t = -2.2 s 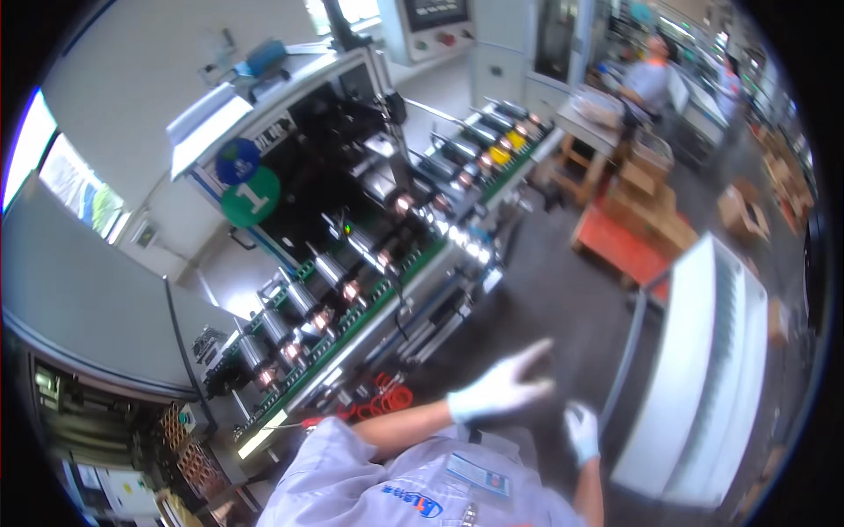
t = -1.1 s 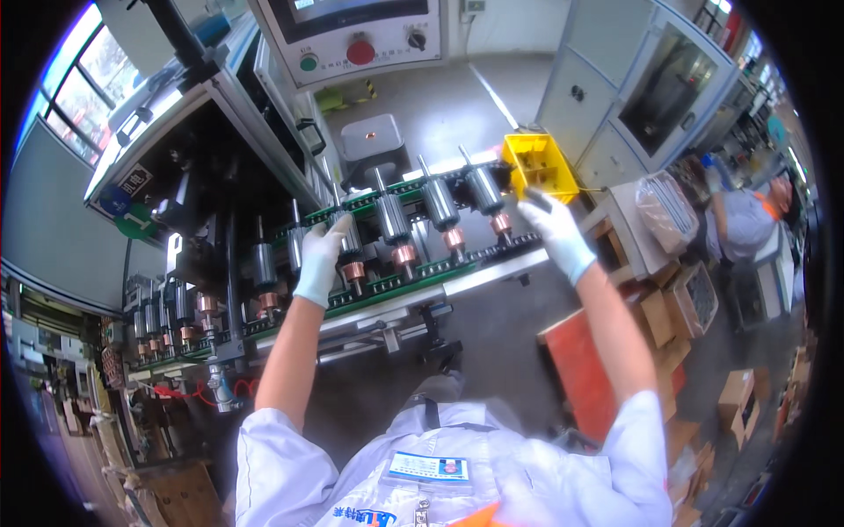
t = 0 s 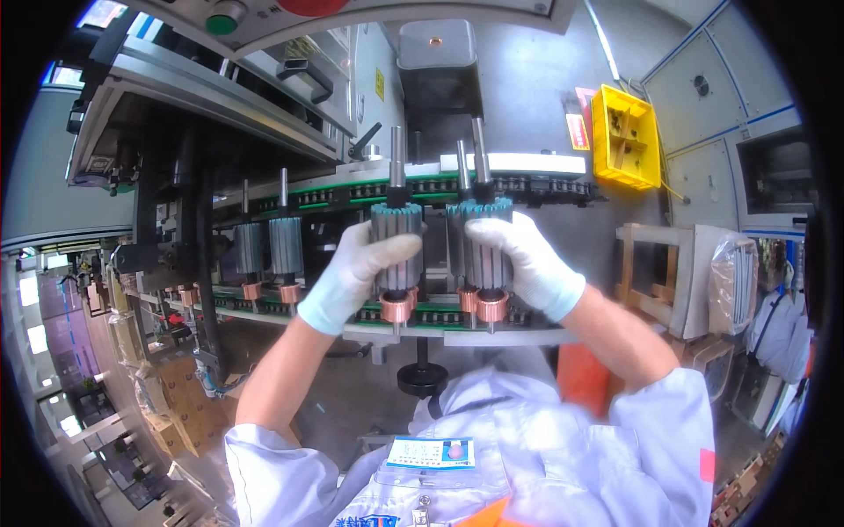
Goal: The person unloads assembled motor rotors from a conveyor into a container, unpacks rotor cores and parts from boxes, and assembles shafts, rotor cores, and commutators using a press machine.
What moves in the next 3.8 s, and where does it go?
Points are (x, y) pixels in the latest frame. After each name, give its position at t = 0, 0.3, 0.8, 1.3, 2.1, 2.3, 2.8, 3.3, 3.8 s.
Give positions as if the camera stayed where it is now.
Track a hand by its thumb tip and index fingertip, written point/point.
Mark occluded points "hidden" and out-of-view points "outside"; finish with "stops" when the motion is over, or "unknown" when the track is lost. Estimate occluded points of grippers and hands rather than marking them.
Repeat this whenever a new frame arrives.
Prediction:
pair of assembled motor rotors: (397, 250) (394, 287) (365, 482) outside outside outside (445, 515) hidden hidden
pair of assembled motor rotors: (485, 248) (451, 292) (375, 479) outside outside outside (405, 523) hidden hidden
left hand: (412, 243)/(422, 230) (416, 319)/(403, 268) (390, 524)/(369, 476) outside outside outside outside/(458, 524) outside (226, 458)/(224, 455)
right hand: (471, 226)/(457, 220) (418, 309)/(426, 252) (395, 516)/(350, 453) outside outside outside (409, 526)/(398, 524) outside (209, 423)/(212, 415)

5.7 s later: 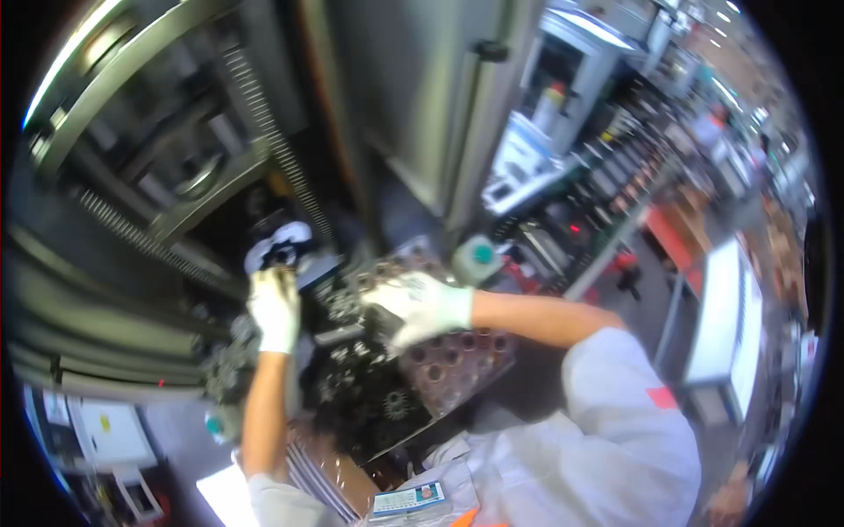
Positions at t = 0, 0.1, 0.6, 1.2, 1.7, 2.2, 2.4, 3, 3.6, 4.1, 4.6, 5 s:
copper commutator: hidden hidden hidden (290, 253) (304, 245) (307, 243) (297, 249) (306, 254) stops
left hand: (295, 274)/(288, 271) (296, 248)/(290, 243) (288, 248)/(276, 248) (297, 271)/(291, 249) (309, 267)/(304, 240) (306, 252)/(299, 243) (285, 253)/(291, 268) (293, 250)/(303, 260) (293, 245)/(297, 251) (305, 246)/(292, 254) (302, 250)/(290, 255) (309, 258)/(298, 244)
right hand: (392, 321)/(376, 286) (513, 302)/(513, 273) (597, 208)/(608, 193) (502, 284)/(495, 263) (371, 320)/(367, 294) (359, 297)/(360, 282) (323, 263)/(334, 269) (307, 250)/(316, 271) (302, 241)/(315, 268) (306, 243)/(319, 268) (304, 248)/(316, 271) (336, 252)/(337, 267)

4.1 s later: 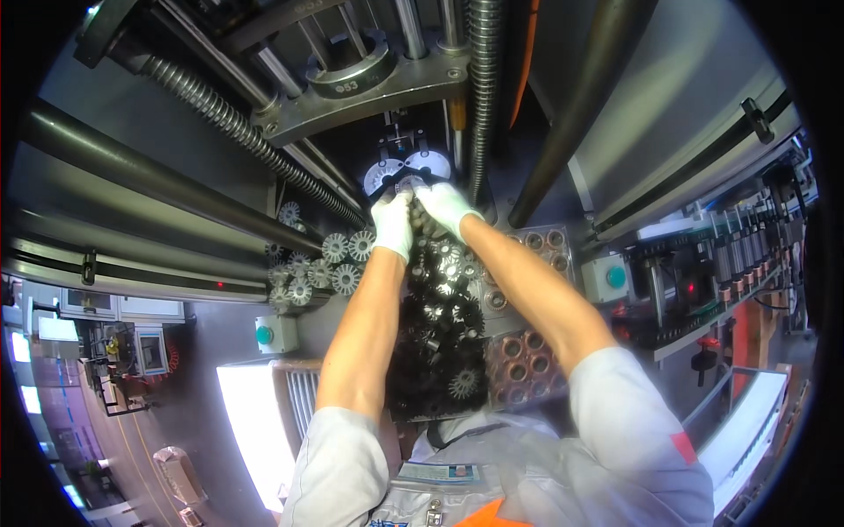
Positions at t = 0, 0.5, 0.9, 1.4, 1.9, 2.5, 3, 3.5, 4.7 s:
copper commutator: (410, 186) (409, 187) (410, 187) (396, 185) (524, 344) (604, 393) (626, 414) (615, 400) (574, 403)
left hand: (411, 185)/(391, 186) (407, 189)/(389, 187) (413, 201)/(404, 181) (406, 184)/(394, 177) (516, 336)/(510, 343) (599, 390)/(600, 386) (617, 416)/(621, 398) (605, 422)/(606, 404) (569, 429)/(566, 377)
right hand: (413, 183)/(419, 214) (409, 186)/(415, 216) (453, 213)/(445, 226) (545, 291)/(527, 296) (529, 375)/(538, 301) (596, 419)/(616, 364) (617, 435)/(639, 381) (629, 412)/(622, 393) (592, 406)/(577, 376)

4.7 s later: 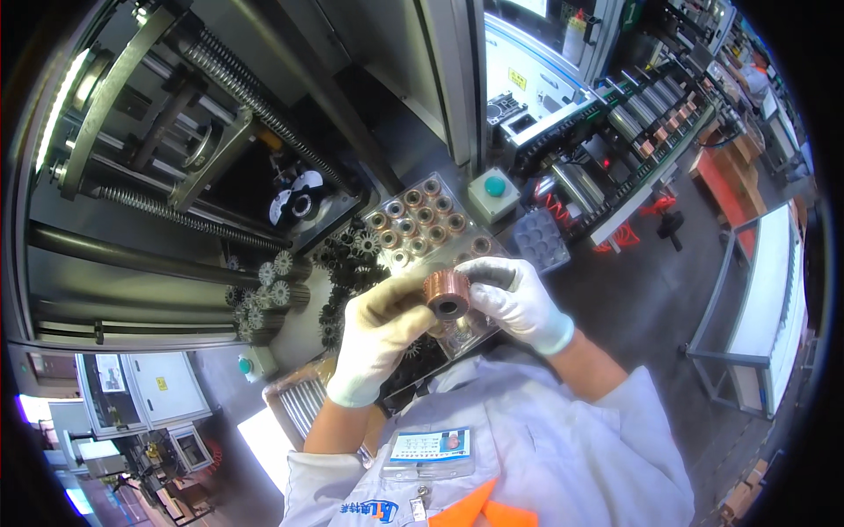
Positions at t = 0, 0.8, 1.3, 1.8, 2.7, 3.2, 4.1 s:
copper commutator: (447, 295) (425, 287) (429, 283) (416, 265) (299, 202) stops
left hand: (426, 311)/(431, 276) (439, 321)/(422, 281) (440, 317)/(428, 282) (424, 289)/(418, 265) (318, 202)/(305, 205) (325, 216)/(303, 205) (305, 228)/(297, 213)
right hand: (467, 290)/(445, 271) (451, 291)/(427, 253) (458, 296)/(432, 255) (448, 276)/(426, 245) (484, 290)/(475, 275) (492, 283)/(482, 274) (471, 295)/(462, 277)

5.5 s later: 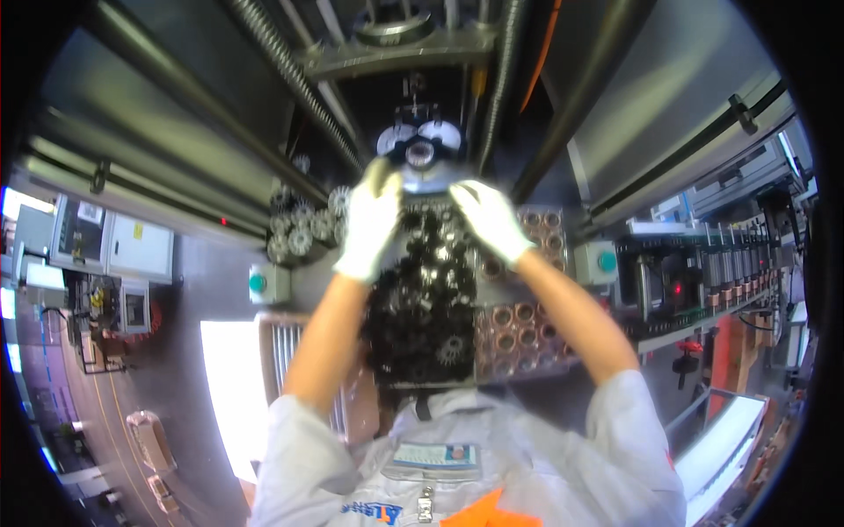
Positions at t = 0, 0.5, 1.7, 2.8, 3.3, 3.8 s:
slotted steel rotor core: hidden (304, 244) (294, 280) (407, 88) (407, 119) (416, 119)
left hand: (400, 176)/(388, 164) (272, 278)/(261, 257) (298, 303)/(279, 293) (417, 99)/(403, 80) (419, 133)/(413, 112) (304, 348)/(297, 333)
right hand: (455, 194)/(452, 193) (439, 246)/(441, 226) (435, 130)/(423, 112) (492, 271)/(486, 251) (385, 298)/(373, 279) (369, 328)/(367, 321)

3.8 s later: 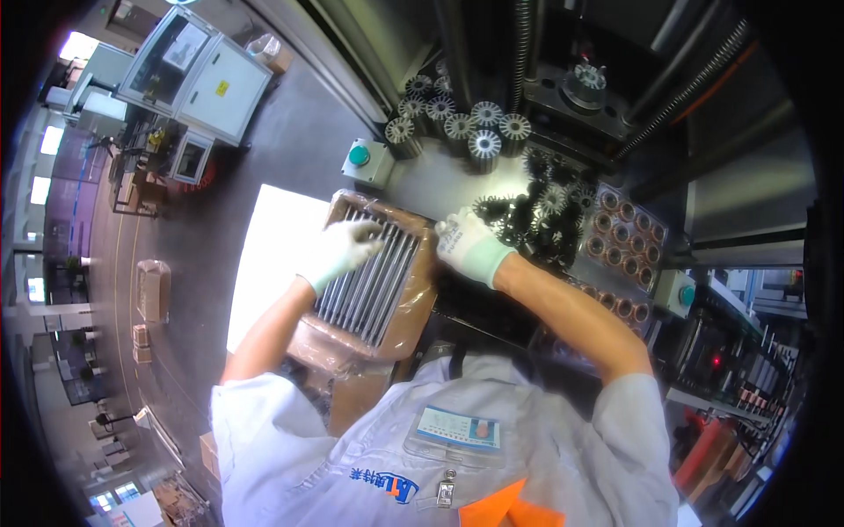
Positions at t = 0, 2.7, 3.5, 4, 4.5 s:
copper commutator: hidden hidden hidden (539, 363) (325, 438)
left hand: (378, 241)/(376, 224) (610, 373)/(624, 359) (606, 357)/(613, 346) (542, 380)/(538, 358) (333, 444)/(326, 440)
right hand: (454, 250)/(453, 242) (680, 321)/(683, 301) (600, 355)/(604, 341) (587, 343)/(592, 319) (325, 406)/(315, 412)

